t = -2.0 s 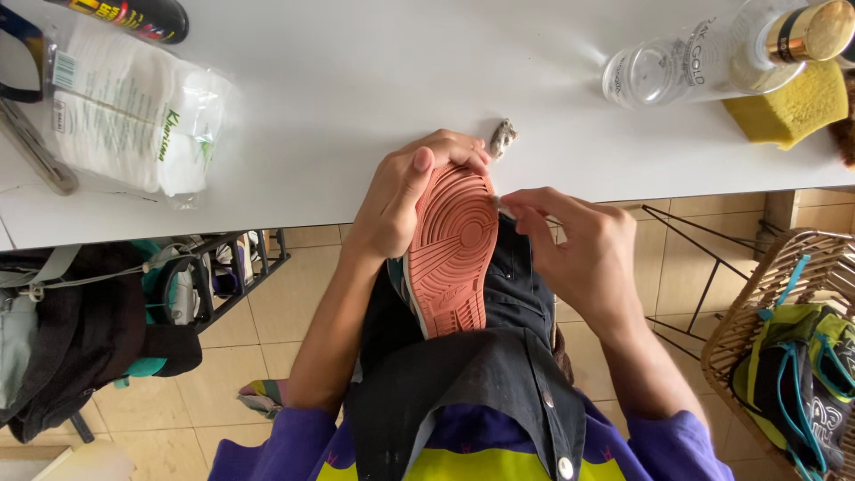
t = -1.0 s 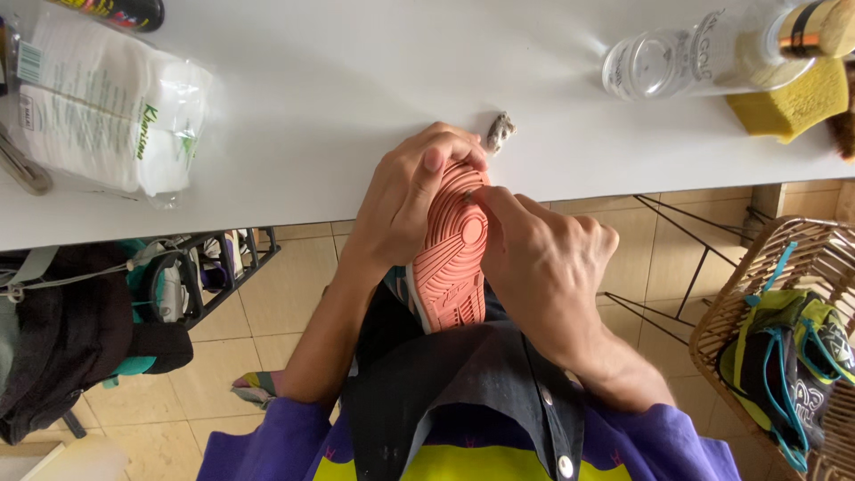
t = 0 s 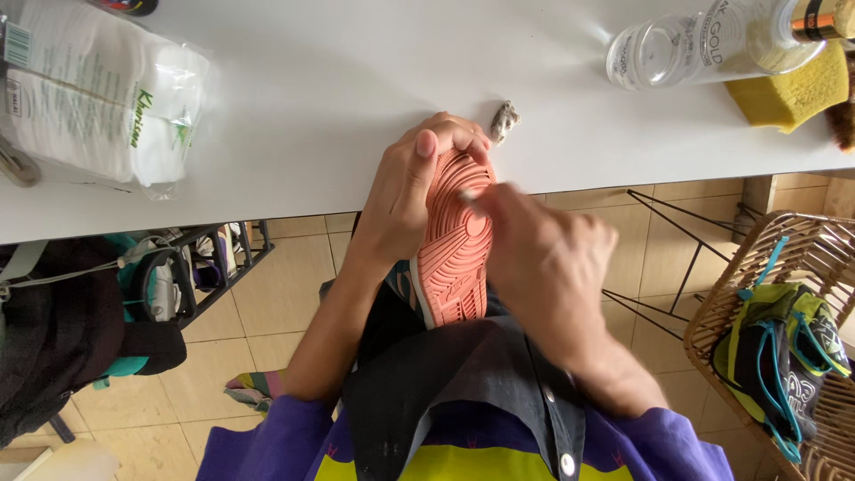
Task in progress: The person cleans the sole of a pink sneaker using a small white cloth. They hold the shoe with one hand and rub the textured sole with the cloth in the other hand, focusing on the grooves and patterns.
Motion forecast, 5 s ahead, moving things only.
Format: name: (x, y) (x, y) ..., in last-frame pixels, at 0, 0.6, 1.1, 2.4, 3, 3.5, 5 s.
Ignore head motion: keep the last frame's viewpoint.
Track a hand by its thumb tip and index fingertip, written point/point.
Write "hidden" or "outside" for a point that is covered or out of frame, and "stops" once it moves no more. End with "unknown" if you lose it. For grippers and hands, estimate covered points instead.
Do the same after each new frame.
sneaker with pink sole: (454, 238) (455, 239) (454, 239) (452, 235) (450, 238) (449, 238) (460, 264)
small white cotton cloth: (469, 198) (489, 212) (484, 196) (481, 198) (476, 220) (457, 232) (573, 205)
left hand: (420, 134)/(484, 167) (404, 138)/(482, 169) (407, 139)/(484, 171) (397, 139)/(475, 175) (391, 143)/(468, 180) (391, 145)/(469, 172) (592, 221)/(591, 204)
right hand: (494, 205)/(484, 213) (511, 219)/(505, 217) (504, 199)/(506, 211) (506, 196)/(505, 208) (491, 212)/(487, 218) (478, 227)/(481, 242) (608, 168)/(590, 138)

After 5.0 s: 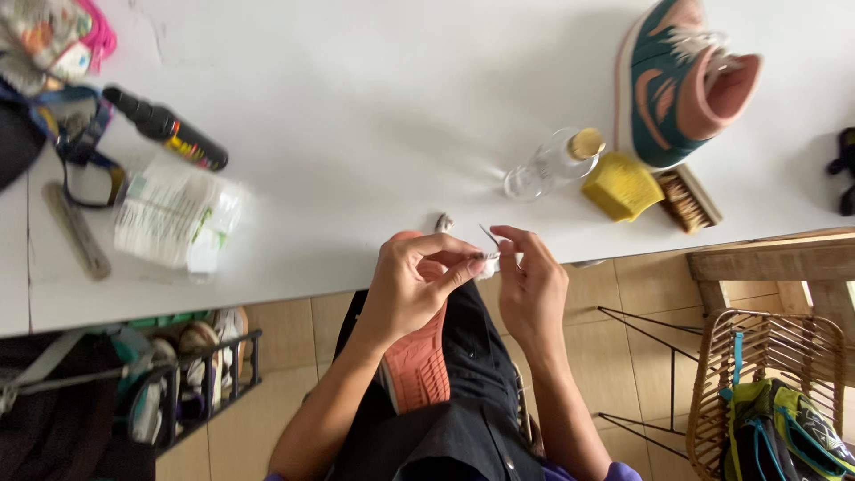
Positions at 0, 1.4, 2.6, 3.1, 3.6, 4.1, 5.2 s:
small white cotton cloth: (485, 265) (522, 193) (524, 217) (528, 221) (514, 228) (469, 260) (425, 274)
thin metal pick: (492, 238) (510, 194) (510, 194) (510, 194) (510, 194) (470, 209) hidden
clear plastic bottle: (545, 164) (555, 167) (561, 172) (549, 167) stops
gold bottle cap: (585, 143) (585, 143) (585, 143) (544, 222) (577, 147) (584, 147) (584, 147)
left hand: (489, 266)/(488, 256) (526, 205)/(517, 190) (529, 230)/(523, 216) (533, 231)/(526, 218) (514, 237)/(513, 228) (461, 266)/(463, 252) (421, 287)/(420, 270)
right hand: (509, 244)/(494, 226) (529, 185)/(589, 130) (528, 188)/(598, 139) (533, 228)/(548, 215) (565, 159)/(584, 129) (476, 213)/(484, 221) (444, 274)/(430, 276)

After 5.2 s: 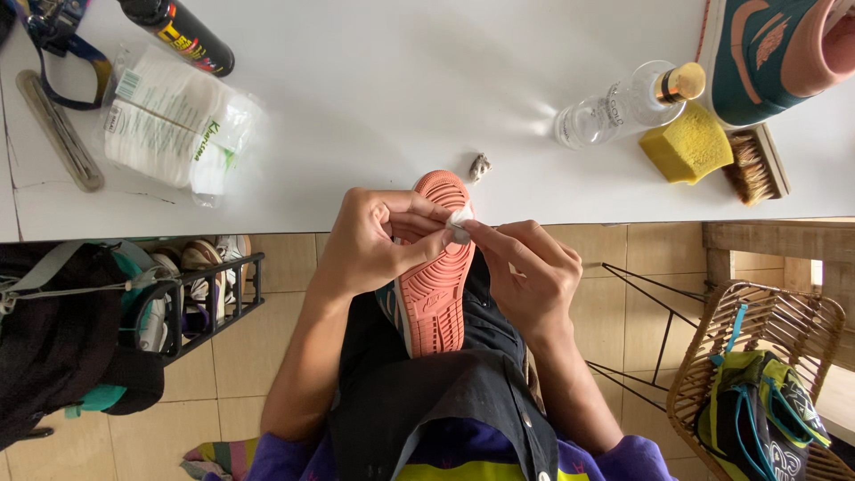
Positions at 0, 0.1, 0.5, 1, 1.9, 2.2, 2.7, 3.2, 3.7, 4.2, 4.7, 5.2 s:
small white cotton cloth: (460, 224) (457, 225) (450, 230) (461, 225) (461, 202) (439, 199) (474, 205) (458, 203) (464, 193) (485, 202) (470, 202) (458, 208)
left hand: (454, 239)/(454, 219) (449, 238)/(451, 218) (452, 241)/(442, 220) (459, 236)/(456, 221) (433, 160)/(467, 174) (431, 157)/(466, 175) (432, 160)/(467, 177) (431, 158)/(466, 174) (433, 156)/(466, 174) (433, 157)/(465, 182) (436, 153)/(466, 178) (429, 156)/(461, 179)
right hand: (481, 227)/(466, 228) (478, 226)/(465, 228) (472, 235)/(460, 236) (461, 230)/(462, 233) (485, 206)/(466, 203) (463, 200)/(455, 207) (507, 196)/(494, 192) (489, 205)/(475, 210) (493, 206)/(476, 208) (503, 202)/(492, 196) (513, 205)/(476, 210) (468, 204)/(466, 206)

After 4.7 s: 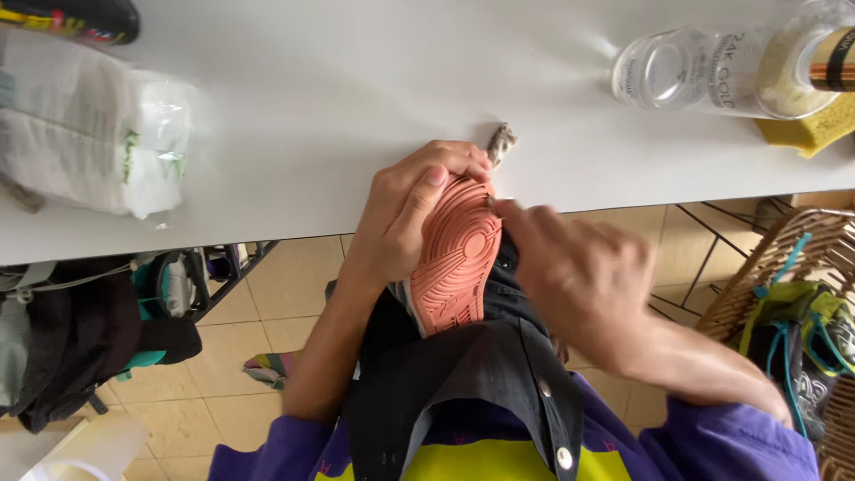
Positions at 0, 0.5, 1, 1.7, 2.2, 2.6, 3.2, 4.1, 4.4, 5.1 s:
sneaker with pink sole: (454, 255) (442, 263) (445, 279) (445, 274) (444, 271) (435, 281) (445, 273) (433, 274) stops
small white cotton cloth: (490, 203) (474, 212) (446, 240) (475, 225) (469, 214) (437, 258) (488, 209) (473, 248) (459, 256) (434, 249)
left hand: (439, 166)/(484, 182) (430, 171)/(477, 186) (433, 181)/(476, 202) (423, 179)/(471, 199) (426, 175)/(470, 200) (419, 179)/(465, 199) (421, 181)/(470, 200) (415, 183)/(463, 203) (416, 182)/(462, 201) (409, 178)/(452, 203)
right hand: (548, 209)/(498, 212) (488, 208)/(485, 209) (472, 246)/(451, 248) (497, 228)/(500, 234) (485, 211)/(493, 230) (486, 263)/(476, 276) (509, 213)/(513, 234) (489, 247)/(492, 257) (478, 253)/(470, 255) (439, 252)/(438, 252)

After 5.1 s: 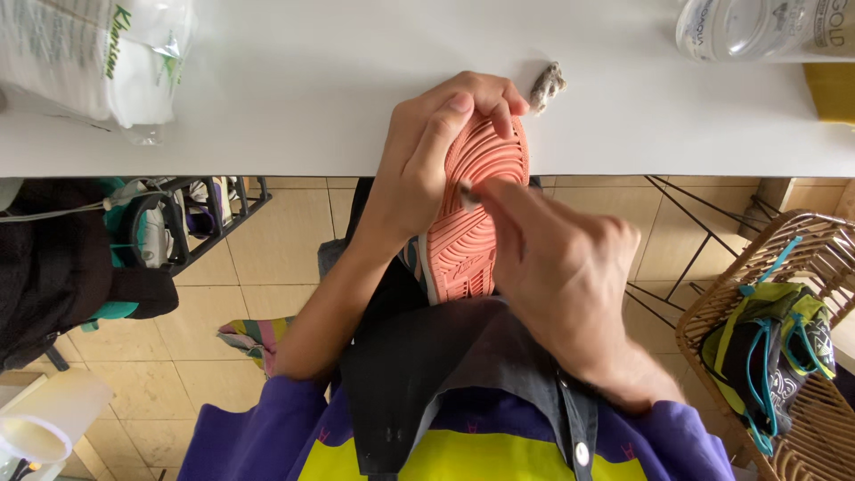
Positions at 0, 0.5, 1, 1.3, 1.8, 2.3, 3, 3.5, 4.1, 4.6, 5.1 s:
sneaker with pink sole: (470, 211) (469, 211) (466, 208) (463, 211) (465, 216) (470, 217) (471, 233) stops
small white cotton cloth: (468, 194) (493, 200) (486, 200) (473, 179) (488, 210) (511, 226) (519, 229) (523, 231) (502, 215) (493, 249) (511, 222)
left hand: (461, 95)/(498, 139) (463, 99)/(504, 140) (460, 98)/(504, 136) (458, 96)/(502, 134) (458, 105)/(514, 118) (504, 246)/(452, 254) (517, 256)/(503, 239) (514, 249)/(499, 228) (499, 236)/(497, 208) (489, 258)/(488, 240) (489, 206)/(518, 124)
right hand: (474, 196)/(470, 199) (526, 196)/(507, 189) (509, 198)/(504, 196) (494, 178)/(484, 185) (506, 201)/(499, 200) (525, 221)/(526, 213) (520, 232)/(517, 218) (522, 229)/(531, 212) (526, 226)/(513, 225) (486, 265)/(494, 256) (532, 224)/(518, 234)

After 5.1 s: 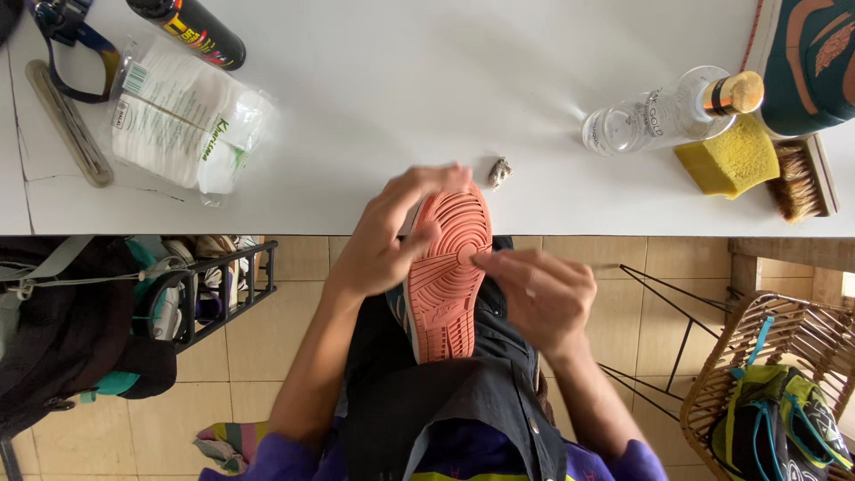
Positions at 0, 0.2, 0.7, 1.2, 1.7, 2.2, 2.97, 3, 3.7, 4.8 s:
sneaker with pink sole: (445, 271) (446, 271) (446, 261) (449, 260) (449, 253) (451, 252) (452, 260) (453, 260) (446, 259) (446, 262)
small white cotton cloth: (476, 259) (483, 234) (450, 210) (505, 186) (468, 210) (484, 209) (484, 212) (486, 210) (461, 217) (462, 223)
left hand: (451, 231)/(471, 184) (438, 183)/(493, 179) (437, 168)/(475, 185) (433, 175)/(481, 184) (435, 171)/(481, 182) (438, 166)/(482, 182) (439, 175)/(482, 187) (440, 175)/(483, 187) (434, 174)/(480, 186) (422, 177)/(473, 195)
right hand: (491, 260)/(481, 268) (510, 234)/(489, 236) (479, 207)/(465, 211) (525, 184)/(516, 183) (497, 206)/(484, 216) (525, 239)/(495, 219) (521, 225)/(500, 218) (525, 231)/(501, 220) (483, 223)/(477, 219) (480, 225)/(475, 224)

